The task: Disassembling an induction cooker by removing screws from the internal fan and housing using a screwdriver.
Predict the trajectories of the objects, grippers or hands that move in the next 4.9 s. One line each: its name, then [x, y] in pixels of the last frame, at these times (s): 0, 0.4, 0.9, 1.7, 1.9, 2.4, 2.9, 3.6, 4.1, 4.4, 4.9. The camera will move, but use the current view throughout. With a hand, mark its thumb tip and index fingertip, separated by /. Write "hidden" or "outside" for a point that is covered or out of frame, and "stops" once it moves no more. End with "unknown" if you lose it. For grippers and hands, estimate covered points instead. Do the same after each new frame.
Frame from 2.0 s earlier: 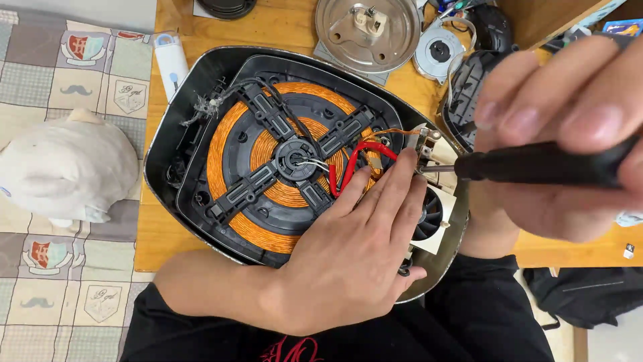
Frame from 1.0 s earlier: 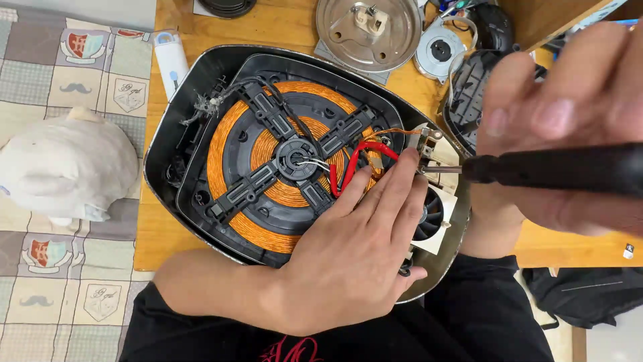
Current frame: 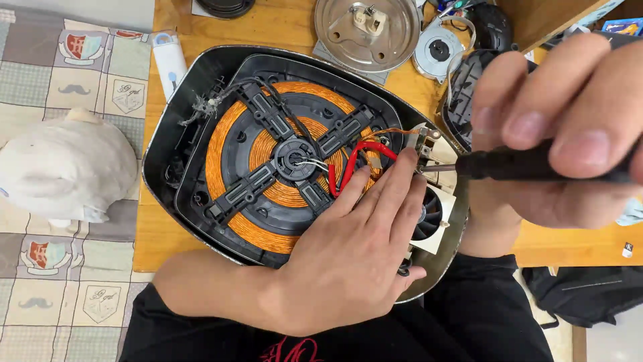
right hand: [623, 199]/[585, 163] [622, 199]/[596, 163] outside/[576, 124] [641, 191]/[585, 146] [641, 211]/[602, 130] [627, 202]/[587, 172] [629, 208]/[599, 176] [630, 209]/[597, 175] [619, 204]/[594, 174] [627, 211]/[614, 179] [635, 197]/[610, 162]

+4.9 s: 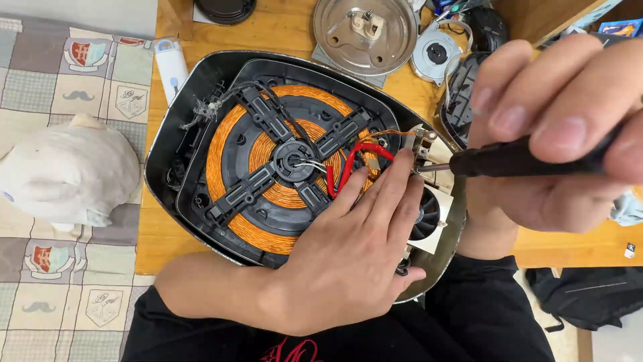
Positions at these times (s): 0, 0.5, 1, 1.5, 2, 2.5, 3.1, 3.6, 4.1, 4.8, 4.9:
black-handled screwdriver: [520, 160] [523, 169] [525, 175] [520, 169] [515, 160] [526, 163] [516, 165] [520, 164] [522, 169] [524, 153] [527, 159]
right hand: [622, 193]/[596, 159] [624, 221]/[599, 182] [626, 253]/[615, 194] [606, 220]/[577, 178] [618, 187]/[578, 166] [631, 175]/[596, 134] [620, 203]/[575, 173] [631, 197]/[585, 175] [607, 231]/[611, 188] [630, 201]/[629, 164] [614, 198]/[636, 173]

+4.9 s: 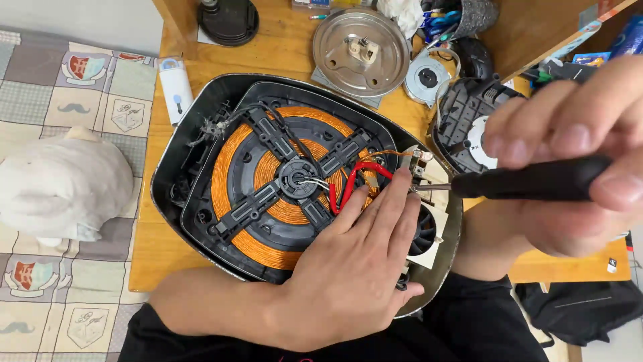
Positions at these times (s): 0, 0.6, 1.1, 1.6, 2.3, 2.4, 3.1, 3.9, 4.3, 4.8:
black-handled screwdriver: [514, 183] [493, 178] [510, 189] [511, 174] [514, 174] [522, 177] [527, 177] [518, 173] [513, 160] [506, 147]
right hand: [590, 219]/[606, 198] [607, 165]/[567, 161] [597, 227]/[584, 186] [587, 179]/[588, 157] [587, 191]/[597, 165] [594, 209]/[604, 175] [603, 211]/[594, 172] [605, 203]/[594, 164] [608, 169]/[581, 138] [613, 162]/[581, 131]

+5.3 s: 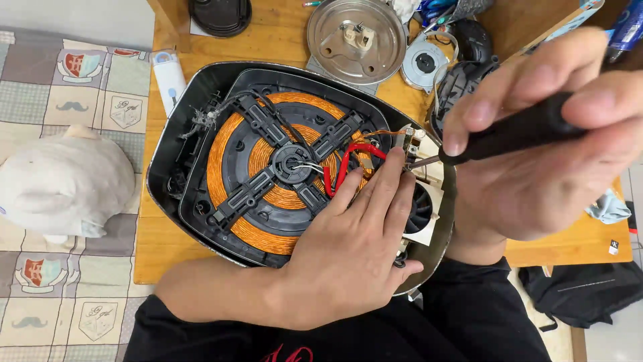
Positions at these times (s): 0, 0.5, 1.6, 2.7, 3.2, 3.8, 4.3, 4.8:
black-handled screwdriver: [502, 138] [502, 140] [499, 142] [484, 180] [459, 179] [452, 180] [459, 184] [457, 177]
right hand: [630, 132]/[575, 111] [587, 151]/[576, 113] [583, 164]/[580, 128] [427, 185]/[430, 172] [420, 171]/[432, 169] [441, 153]/[416, 163] [421, 158]/[419, 156] [423, 172]/[421, 170]

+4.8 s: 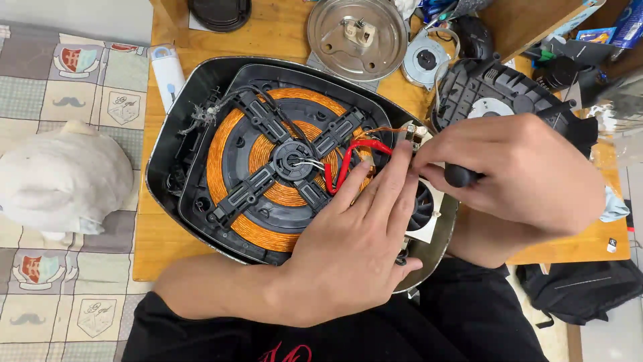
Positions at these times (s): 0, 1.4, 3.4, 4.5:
black-handled screwdriver: [457, 175] [466, 162] hidden [402, 79]
left hand: [422, 265]/[413, 172] [420, 265]/[413, 171] [240, 125]/[223, 68] [258, 108]/[248, 66]

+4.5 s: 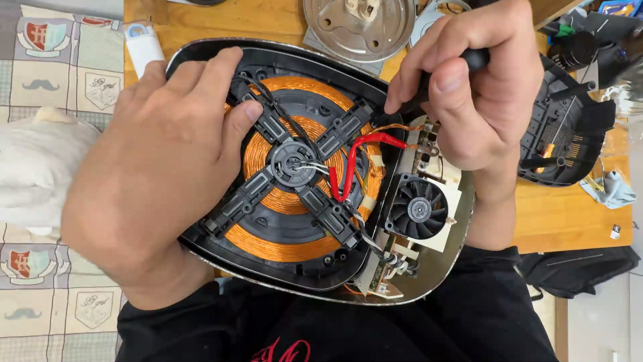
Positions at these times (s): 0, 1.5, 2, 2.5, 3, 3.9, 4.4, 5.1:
black-handled screwdriver: [426, 82] [431, 79] [433, 70] [421, 95] [426, 96] [434, 94] stops
left hand: [250, 109]/[236, 58] [285, 133]/[267, 68] stops
right hand: [442, 65]/[449, 59] [500, 41]/[464, 49] [463, 24]/[445, 21] [449, 61]/[436, 62] [414, 77]/[446, 88] [418, 76]/[451, 77] [419, 94]/[449, 71] [418, 76]/[451, 73]

